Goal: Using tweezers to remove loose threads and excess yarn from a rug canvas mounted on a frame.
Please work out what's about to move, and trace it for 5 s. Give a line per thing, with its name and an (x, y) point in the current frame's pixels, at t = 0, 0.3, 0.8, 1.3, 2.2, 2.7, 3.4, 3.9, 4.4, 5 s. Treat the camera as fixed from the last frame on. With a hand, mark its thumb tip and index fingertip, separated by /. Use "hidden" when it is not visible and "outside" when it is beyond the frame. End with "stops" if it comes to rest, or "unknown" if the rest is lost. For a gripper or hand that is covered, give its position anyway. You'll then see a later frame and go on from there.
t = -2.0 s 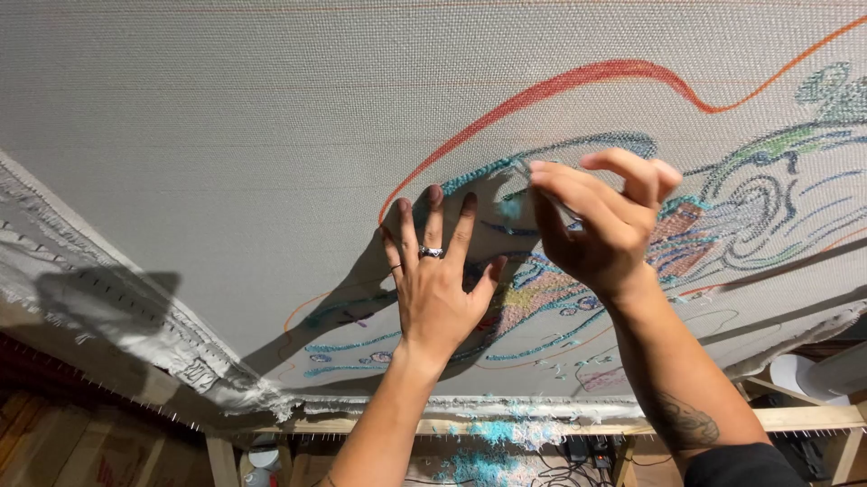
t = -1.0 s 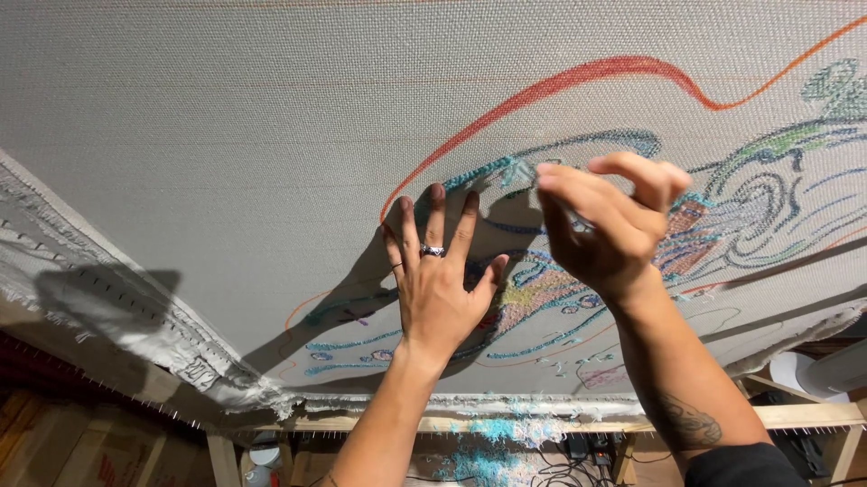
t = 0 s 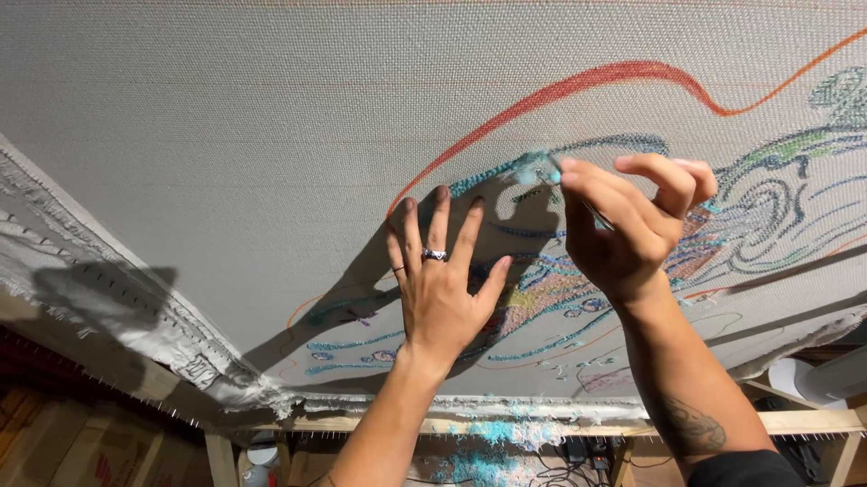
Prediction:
metal tweezers: (585, 199) (542, 211) (549, 213) (558, 217) (583, 205) (571, 208) (572, 214) (590, 207) (600, 197) (580, 211)
left hand: (509, 261)/(481, 205) (499, 248)/(477, 198) (505, 221)/(500, 159) (512, 214)/(493, 154) (522, 213)/(492, 157) (518, 211)/(493, 156) (516, 214)/(492, 158) (517, 207)/(493, 156) (494, 150)/(493, 156) (478, 169)/(482, 170)
right hand: (568, 164)/(560, 175) (521, 182)/(515, 180) (524, 188)/(520, 180) (536, 186)/(529, 185) (566, 168)/(556, 178) (545, 170)/(538, 172) (552, 176)/(544, 181) (568, 166)/(560, 179) (575, 192)/(578, 176) (558, 181)/(554, 182)

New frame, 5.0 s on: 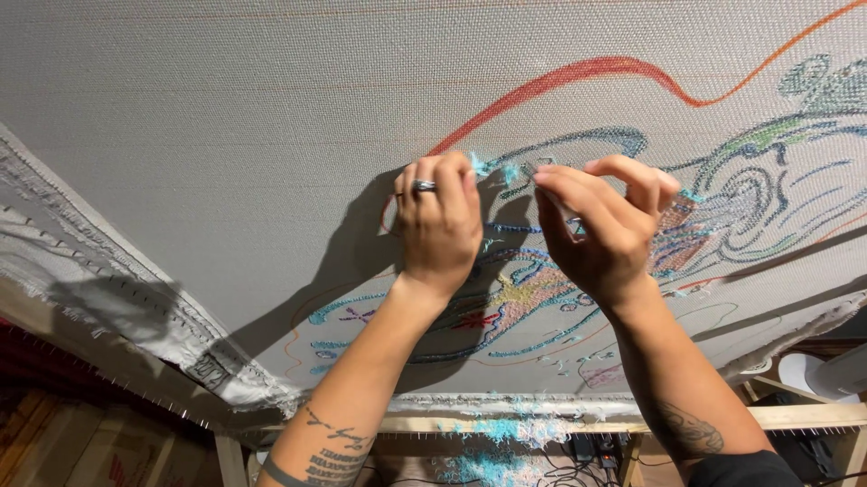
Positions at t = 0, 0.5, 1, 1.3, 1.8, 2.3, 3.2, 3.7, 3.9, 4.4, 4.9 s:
metal tweezers: (564, 206) (557, 192) (543, 185) (519, 206) (535, 210) (519, 202) (536, 227) (512, 206) (531, 225) (506, 204) (513, 207)
left hand: (465, 168)/(469, 168) (498, 164)/(494, 161) (506, 209)/(492, 208) (486, 203)/(474, 198) (467, 196)/(463, 161) (471, 198)/(468, 157) stops
right hand: (543, 177)/(538, 178) (533, 170)/(531, 170) (527, 169)/(527, 164) (499, 186)/(500, 185) (510, 175)/(513, 176) (497, 176)/(496, 175) (504, 205)/(505, 207) (492, 184)/(493, 183) (501, 202)/(501, 206) (493, 182)/(490, 184) (496, 184)/(494, 185)

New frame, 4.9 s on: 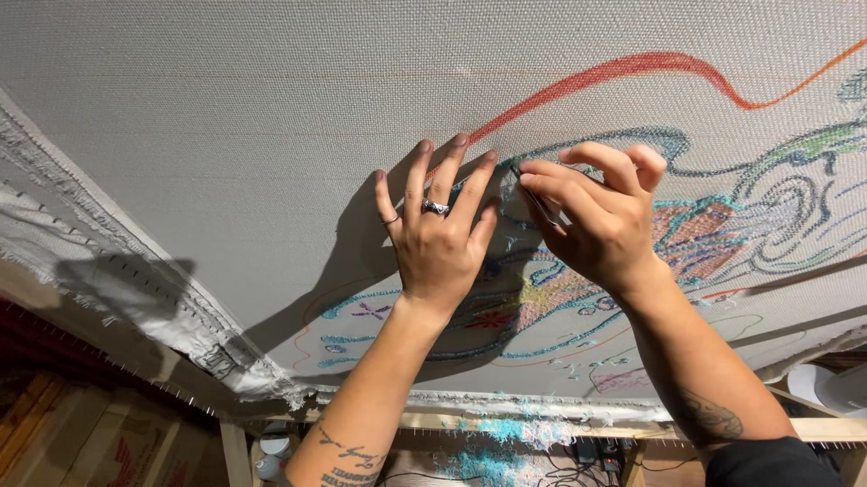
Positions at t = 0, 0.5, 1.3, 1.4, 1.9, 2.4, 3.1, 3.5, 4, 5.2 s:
metal tweezers: (540, 203) (567, 229) (589, 213) (595, 213) (609, 208) (588, 201) (546, 212) (566, 212) (547, 212) (545, 212)
left hand: (495, 198)/(494, 155) (496, 200)/(496, 158) (509, 189)/(504, 160) (517, 178)/(512, 169) (514, 161)/(509, 155) (487, 183)/(487, 182) (508, 246)/(491, 261) (509, 261)/(492, 264) (504, 234)/(492, 227) (504, 243)/(497, 231)
right hand: (524, 180)/(523, 181) (540, 205)/(536, 214) (561, 188)/(557, 197) (567, 193)/(569, 197) (576, 192)/(583, 190) (566, 189)/(570, 186) (522, 184)/(514, 191) (540, 190)/(537, 191) (525, 179)/(518, 187) (526, 181)/(520, 181)

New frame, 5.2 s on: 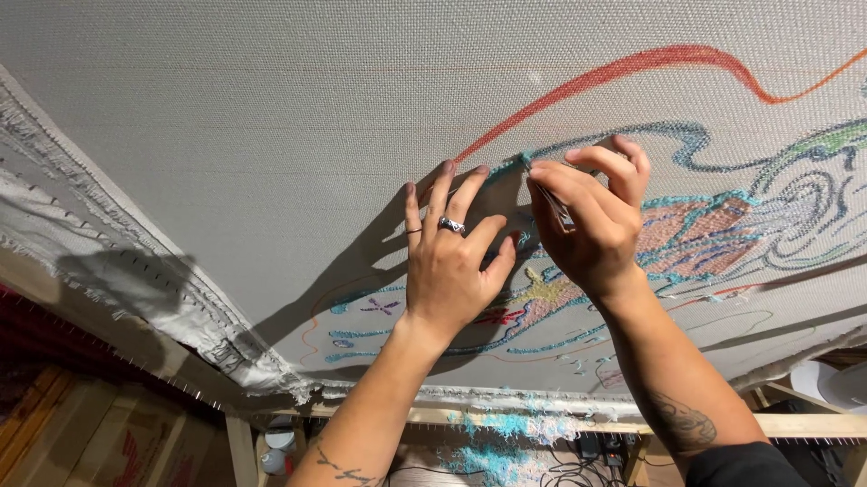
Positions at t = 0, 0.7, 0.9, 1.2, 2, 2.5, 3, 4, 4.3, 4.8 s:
metal tweezers: (553, 203) (551, 207) (556, 223) (556, 217) (609, 208) (637, 205) (654, 182) (698, 159) (655, 182) (645, 191)
left hand: (509, 235)/(502, 222) (510, 237)/(504, 222) (506, 242)/(503, 223) (511, 235)/(502, 225) (526, 172)/(521, 165) (494, 139)/(486, 145) (496, 185)/(494, 184) (517, 196)/(510, 176) (512, 166)/(512, 163) (510, 189)/(502, 191)
right hand: (533, 170)/(528, 171) (530, 181)/(529, 180) (536, 191)/(527, 198) (535, 192)/(534, 193) (576, 193)/(577, 190) (610, 194)/(609, 188) (626, 176)/(630, 167) (666, 169)/(692, 120) (620, 173)/(639, 163) (611, 178)/(625, 169)

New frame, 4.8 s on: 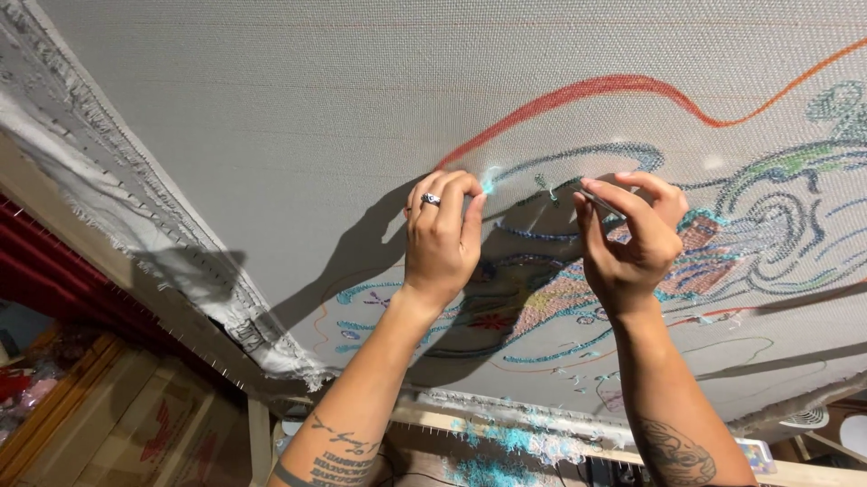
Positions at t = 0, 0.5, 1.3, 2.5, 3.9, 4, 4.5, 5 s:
metal tweezers: (603, 203) (582, 201) (570, 202) (578, 191) (506, 205) (506, 205) (507, 199) (502, 198)
left hand: (484, 193)/(479, 195) (499, 191)/(487, 176) (501, 207)/(496, 201) (480, 173)/(479, 168) (471, 175)/(468, 177) (470, 176)/(467, 179) (476, 220)/(473, 217) (472, 198)/(467, 159)
right hand: (575, 190)/(586, 183) (566, 192)/(571, 185) (543, 189)/(549, 180) (548, 181)/(556, 175) (488, 194)/(493, 187) (488, 194)/(493, 187) (489, 186)/(488, 181) (490, 174)/(484, 172)

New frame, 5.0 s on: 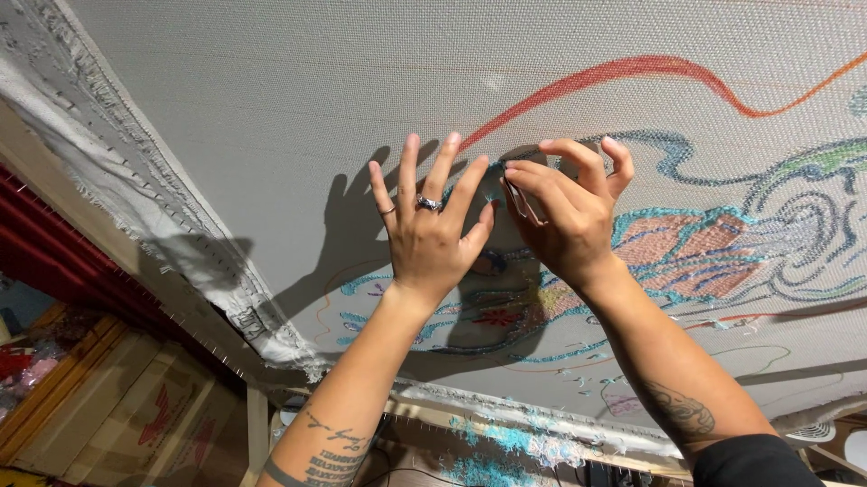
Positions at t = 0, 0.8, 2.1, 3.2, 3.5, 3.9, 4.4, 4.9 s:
metal tweezers: (522, 202) (514, 203) (516, 206) (509, 203) (511, 205) (509, 204) (511, 204) (519, 222)
left hand: (488, 199)/(485, 159) (488, 206)/(484, 140) (488, 207)/(486, 142) (489, 210)/(491, 153) (494, 211)/(492, 153) (494, 207)/(495, 155) (503, 211)/(498, 157) (500, 216)/(498, 158)
right hand: (510, 176)/(504, 173) (502, 182)/(503, 186) (503, 192)/(497, 183) (488, 181)/(490, 180) (493, 188)/(495, 185) (494, 181)/(494, 181) (497, 183)/(497, 178) (501, 199)/(499, 198)

